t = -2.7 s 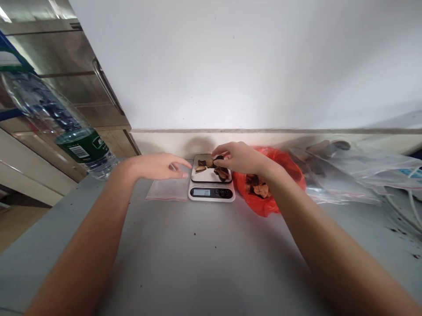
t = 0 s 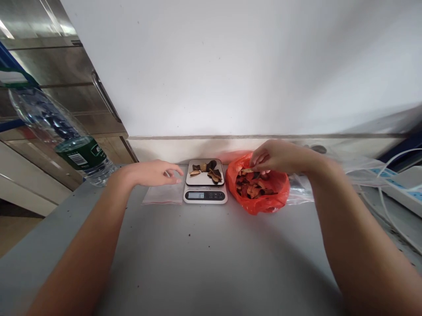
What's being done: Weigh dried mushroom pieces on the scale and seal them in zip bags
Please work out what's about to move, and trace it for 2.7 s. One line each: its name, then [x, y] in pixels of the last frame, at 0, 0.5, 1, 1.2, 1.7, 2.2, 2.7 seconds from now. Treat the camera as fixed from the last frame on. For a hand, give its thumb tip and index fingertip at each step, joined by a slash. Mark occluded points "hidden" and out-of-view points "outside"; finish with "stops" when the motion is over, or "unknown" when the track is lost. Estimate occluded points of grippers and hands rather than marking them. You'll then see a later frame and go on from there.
single dried mushroom slice: [248, 170] [202, 161] [198, 174] [199, 173] [201, 173] [201, 173] hidden
clear zip bag: [164, 193] [164, 193] [164, 193] [164, 193] [164, 193] [163, 186] [169, 169]
left hand: [182, 181]/[182, 177] [181, 180]/[182, 176] [179, 181]/[181, 174] [178, 181]/[180, 176] [162, 208]/[166, 199] [162, 193]/[160, 194] [178, 158]/[173, 164]
right hand: [258, 169]/[257, 174] [209, 161]/[208, 163] [209, 172]/[203, 175] [207, 168]/[205, 172] [216, 160]/[219, 166] [216, 159]/[218, 165] [194, 167]/[183, 166]

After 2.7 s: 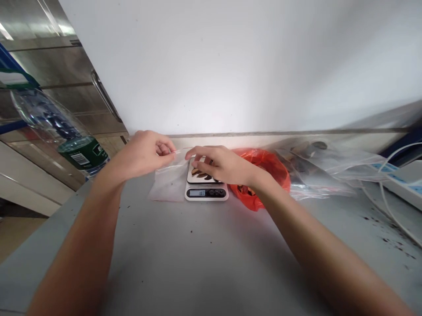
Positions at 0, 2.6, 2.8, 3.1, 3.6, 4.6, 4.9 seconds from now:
clear zip bag: [170, 167] hidden hidden [163, 180] [163, 182] stops
right hand: [194, 164]/[183, 163] [196, 165]/[206, 159] [197, 177]/[205, 157] [202, 177]/[203, 163] [207, 179]/[205, 168] [209, 176]/[210, 173] [213, 173]/[211, 173]

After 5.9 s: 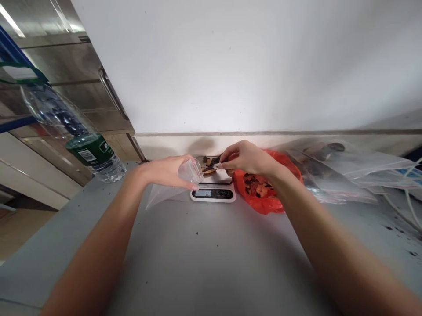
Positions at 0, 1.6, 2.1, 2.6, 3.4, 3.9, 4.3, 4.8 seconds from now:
dried mushroom pieces: [210, 165] [208, 166] [214, 167] [203, 162] [164, 186] [180, 186] [206, 189] [217, 186]
clear zip bag: hidden [173, 177] [174, 179] [177, 183] [171, 179] [178, 176] [196, 172] [209, 162]
right hand: [218, 169]/[221, 169] [201, 168]/[202, 165] [217, 170]/[210, 174] [206, 164]/[205, 169] [209, 168]/[202, 172] [200, 161]/[197, 157] [213, 152]/[224, 153] [222, 145]/[247, 147]

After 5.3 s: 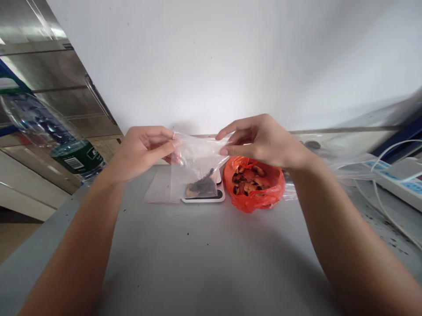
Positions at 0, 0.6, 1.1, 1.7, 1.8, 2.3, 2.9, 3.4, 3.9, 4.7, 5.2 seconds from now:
dried mushroom pieces: [201, 187] [201, 178] [199, 186] [202, 191] [202, 191] [198, 188] [195, 188] [200, 185] [205, 185] [205, 198] [296, 122]
clear zip bag: [196, 166] [199, 161] [201, 171] [200, 175] [201, 176] [198, 172] [194, 172] [201, 170] [203, 171] [204, 178] [327, 114]
left hand: [184, 144]/[183, 149] [183, 139]/[179, 146] [197, 151]/[196, 158] [198, 153]/[197, 163] [199, 153]/[198, 161] [196, 149]/[194, 156] [188, 147]/[179, 157] [189, 147]/[178, 156] [190, 148]/[181, 156] [216, 143]/[214, 148] [235, 155]/[233, 160]
right hand: [216, 155]/[220, 147] [216, 152]/[230, 149] [201, 158]/[212, 160] [194, 157]/[205, 162] [194, 156]/[205, 163] [201, 156]/[208, 165] [206, 156]/[210, 163] [221, 153]/[225, 160] [229, 154]/[230, 160] [216, 177]/[216, 186] [326, 117]/[300, 112]

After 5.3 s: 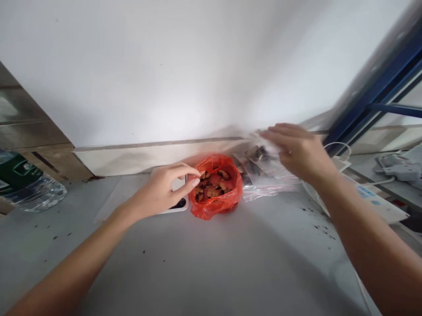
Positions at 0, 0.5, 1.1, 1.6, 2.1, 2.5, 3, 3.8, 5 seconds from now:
dried mushroom pieces: hidden hidden hidden hidden hidden hidden [190, 175] [194, 177] [201, 173]
left hand: [198, 179]/[200, 181] [217, 191]/[220, 188] [166, 179]/[161, 190] [131, 203]/[125, 203] [191, 220]/[202, 199] [185, 201]/[190, 190] [183, 205]/[187, 198] [185, 205]/[187, 198] [167, 191]/[174, 180]
right hand: [267, 146]/[251, 140] [251, 160]/[244, 152] [197, 165]/[194, 166] [189, 175]/[193, 181] [219, 176]/[212, 176] [203, 175]/[197, 168] [198, 180]/[200, 184] [201, 184]/[200, 191] [205, 179]/[209, 172]

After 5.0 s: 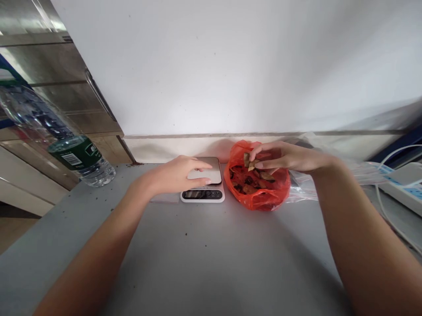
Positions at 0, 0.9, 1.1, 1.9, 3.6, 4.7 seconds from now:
dried mushroom pieces: [255, 164] [202, 163] [201, 164] [197, 169] [197, 169] hidden
clear zip bag: [164, 197] [164, 197] [164, 197] [164, 197] [164, 171] [177, 167]
left hand: [210, 179]/[212, 170] [179, 173]/[181, 161] [177, 174]/[180, 162] [175, 175]/[176, 167] [178, 168]/[173, 172] [196, 181]/[193, 141]
right hand: [252, 171]/[251, 165] [202, 166]/[198, 167] unknown

